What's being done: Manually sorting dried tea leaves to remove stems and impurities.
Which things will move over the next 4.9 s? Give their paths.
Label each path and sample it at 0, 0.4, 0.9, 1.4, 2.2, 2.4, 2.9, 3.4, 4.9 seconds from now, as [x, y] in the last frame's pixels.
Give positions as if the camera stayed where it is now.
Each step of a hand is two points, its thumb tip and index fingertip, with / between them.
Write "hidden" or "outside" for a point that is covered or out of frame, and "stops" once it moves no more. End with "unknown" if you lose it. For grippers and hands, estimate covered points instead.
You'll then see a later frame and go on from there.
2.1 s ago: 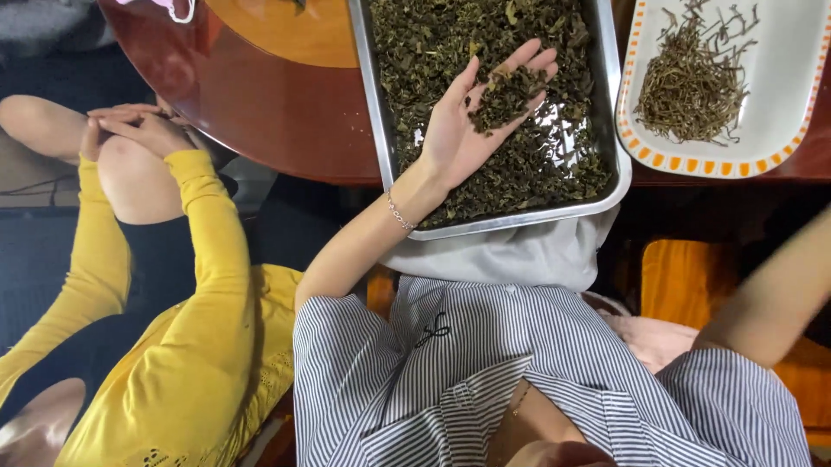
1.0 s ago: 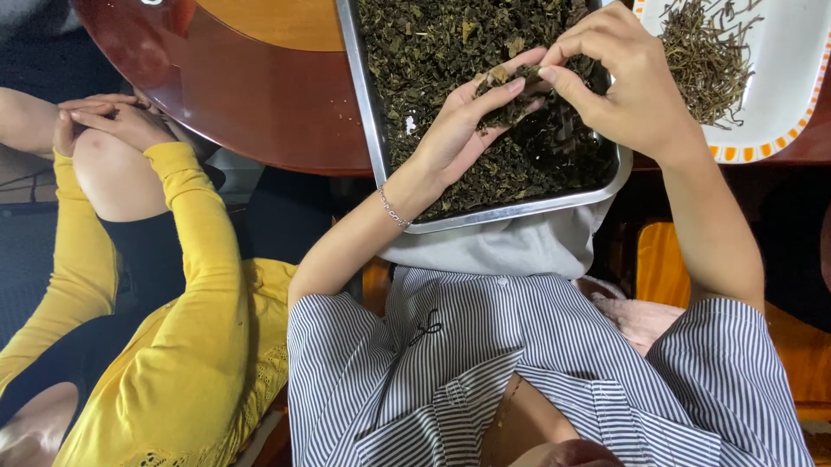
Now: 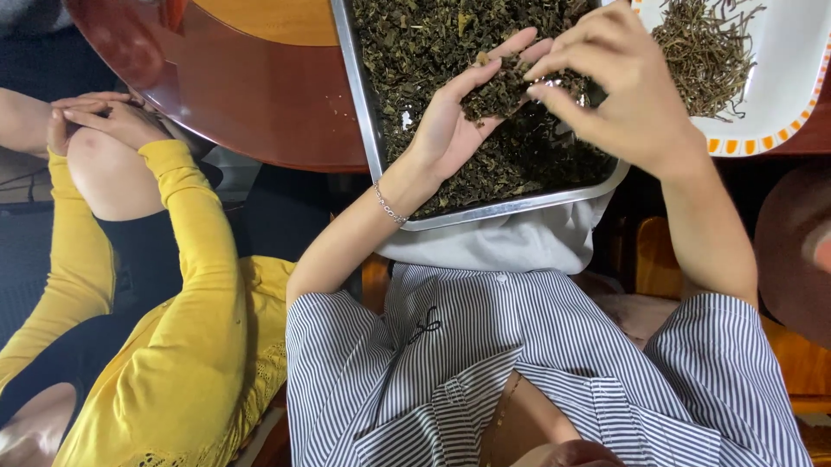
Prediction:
left hand: [500, 63]/[533, 33] [493, 63]/[531, 31] [493, 65]/[533, 37] [495, 62]/[539, 40] [500, 61]/[538, 38] [512, 64]/[538, 36] [509, 67]/[544, 41] [493, 56]/[527, 28] [488, 79]/[500, 57]
right hand: [530, 85]/[536, 73] [524, 96]/[531, 77] [516, 98]/[524, 78] [515, 104]/[525, 81] [511, 102]/[524, 86] [523, 93]/[528, 77] [717, 344]/[677, 362] [762, 308]/[675, 301] [512, 93]/[501, 69]

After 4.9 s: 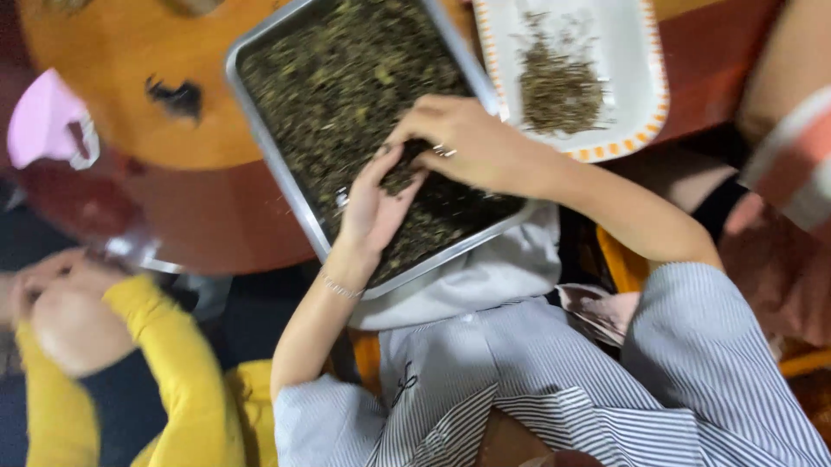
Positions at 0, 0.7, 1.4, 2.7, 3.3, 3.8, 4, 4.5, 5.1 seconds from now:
left hand: [398, 151]/[404, 131] [374, 147]/[376, 107] [365, 150]/[352, 106] [401, 151]/[392, 96] [402, 150]/[390, 98] [418, 145]/[404, 101] [410, 131]/[407, 116] [397, 120]/[398, 119] [407, 130]/[400, 105]
right hand: [416, 159]/[398, 144] [441, 123]/[434, 114] [440, 144]/[416, 110] [397, 120]/[389, 115] [385, 129]/[385, 131] [405, 121]/[407, 123] [413, 112]/[414, 117] [410, 114]/[417, 115] [575, 36]/[595, 63]

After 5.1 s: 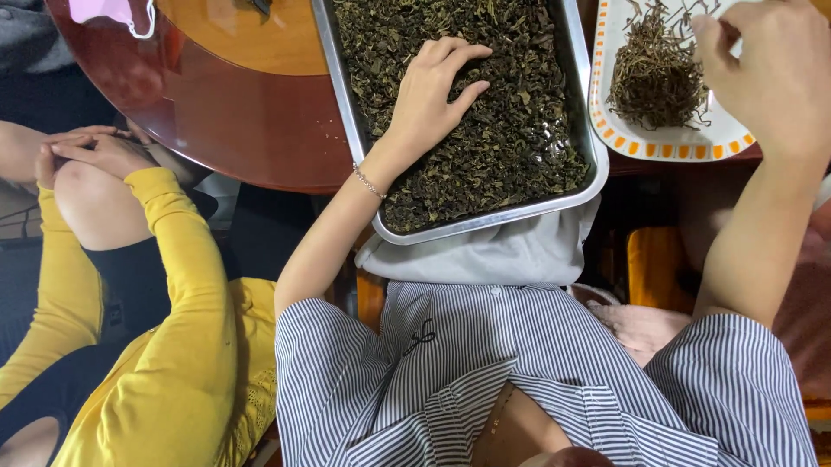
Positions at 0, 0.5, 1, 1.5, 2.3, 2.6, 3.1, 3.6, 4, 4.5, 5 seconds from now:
clump of dried tea leaves: hidden hidden hidden hidden [479, 118] [470, 107] [463, 114] [455, 113] [447, 111] [445, 110] [440, 110]
left hand: [486, 82]/[487, 52] [482, 81]/[481, 67] [481, 81]/[479, 69] [478, 77]/[476, 43] [492, 176]/[462, 60] [479, 154]/[456, 59] [457, 145]/[464, 79] [458, 142]/[463, 82] [468, 132]/[459, 80] stops
right hand: [701, 18]/[712, 56] [576, 63]/[572, 59] [490, 87]/[499, 69] [516, 64]/[514, 64] [498, 150]/[489, 67] [492, 138]/[478, 68] [513, 121]/[495, 83] [488, 104]/[484, 96] [492, 112]/[484, 105] [475, 114]/[472, 106] [455, 134]/[456, 122]

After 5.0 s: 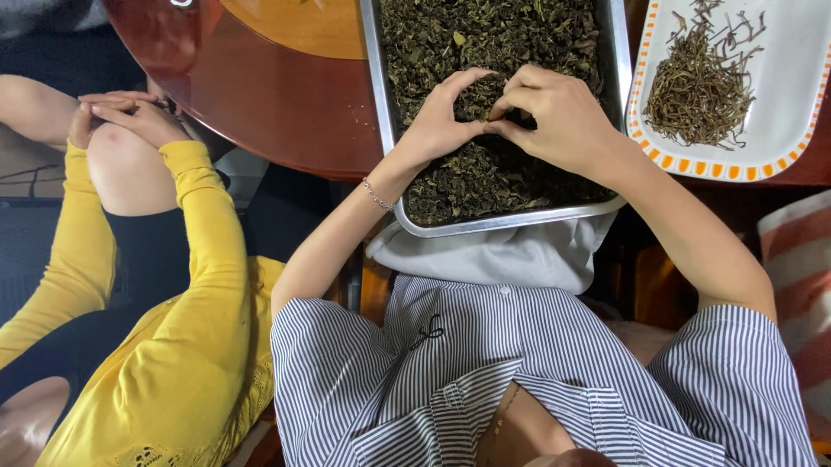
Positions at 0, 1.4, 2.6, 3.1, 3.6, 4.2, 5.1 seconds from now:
left hand: [498, 125]/[495, 71] [511, 136]/[506, 76] [502, 98]/[509, 83] [511, 107]/[515, 78] [508, 119]/[518, 91] [501, 98]/[508, 88] [491, 89]/[504, 75]
right hand: [492, 126]/[494, 114] [498, 125]/[499, 128] [519, 116]/[534, 108] [541, 100]/[538, 98] [672, 63]/[685, 57] [523, 136]/[519, 123] [511, 132]/[511, 119]

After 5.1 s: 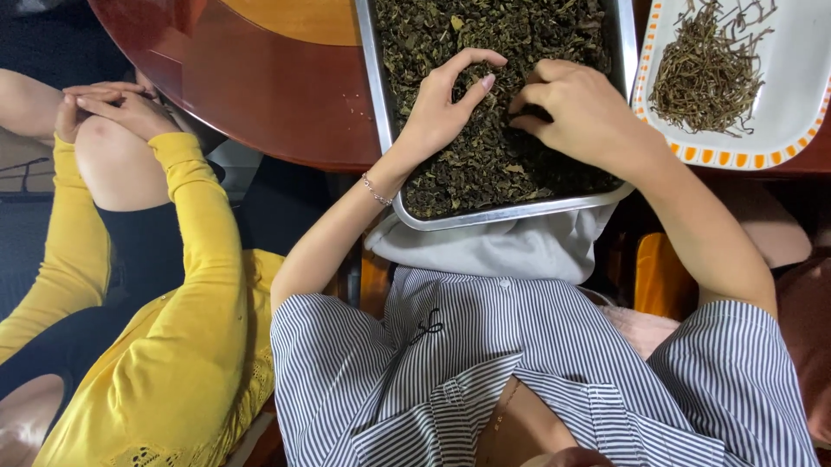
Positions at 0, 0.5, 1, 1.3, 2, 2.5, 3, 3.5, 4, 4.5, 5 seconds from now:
left hand: [490, 77]/[504, 62] [490, 77]/[502, 61] [490, 72]/[501, 58] [494, 77]/[502, 58] [498, 93]/[501, 43] [501, 95]/[500, 49] [518, 96]/[526, 53] [497, 127]/[494, 72] [498, 176]/[484, 64] [503, 138]/[481, 44] [498, 132]/[479, 46]
right hand: [512, 123]/[512, 109] [498, 103]/[499, 92] [496, 99]/[506, 91] [500, 97]/[499, 94] [505, 78]/[502, 81] [503, 89]/[508, 87] [654, 42]/[655, 42] [577, 140]/[571, 79] [545, 151]/[536, 68] [526, 148]/[521, 68] [526, 122]/[521, 103]

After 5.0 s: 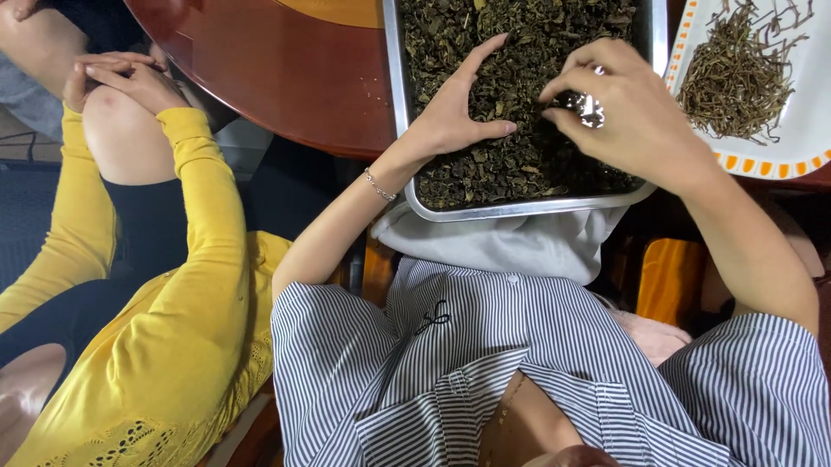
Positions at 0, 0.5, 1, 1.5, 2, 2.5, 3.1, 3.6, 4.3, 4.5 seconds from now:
left hand: [518, 127]/[505, 36] [517, 128]/[507, 37] [518, 132]/[513, 39] [531, 104]/[536, 90] [522, 95]/[520, 93] [525, 101]/[523, 101] [517, 137]/[510, 58] [525, 181]/[514, 59] [525, 140]/[521, 72] [528, 145]/[522, 80]
right hand: [549, 117]/[545, 97] [533, 107]/[539, 96] [524, 108]/[533, 96] [533, 109]/[531, 103] [538, 115]/[535, 107] [529, 110]/[540, 109] [743, 71]/[752, 52] [560, 155]/[573, 59] [540, 110]/[541, 70] [558, 103]/[551, 81]

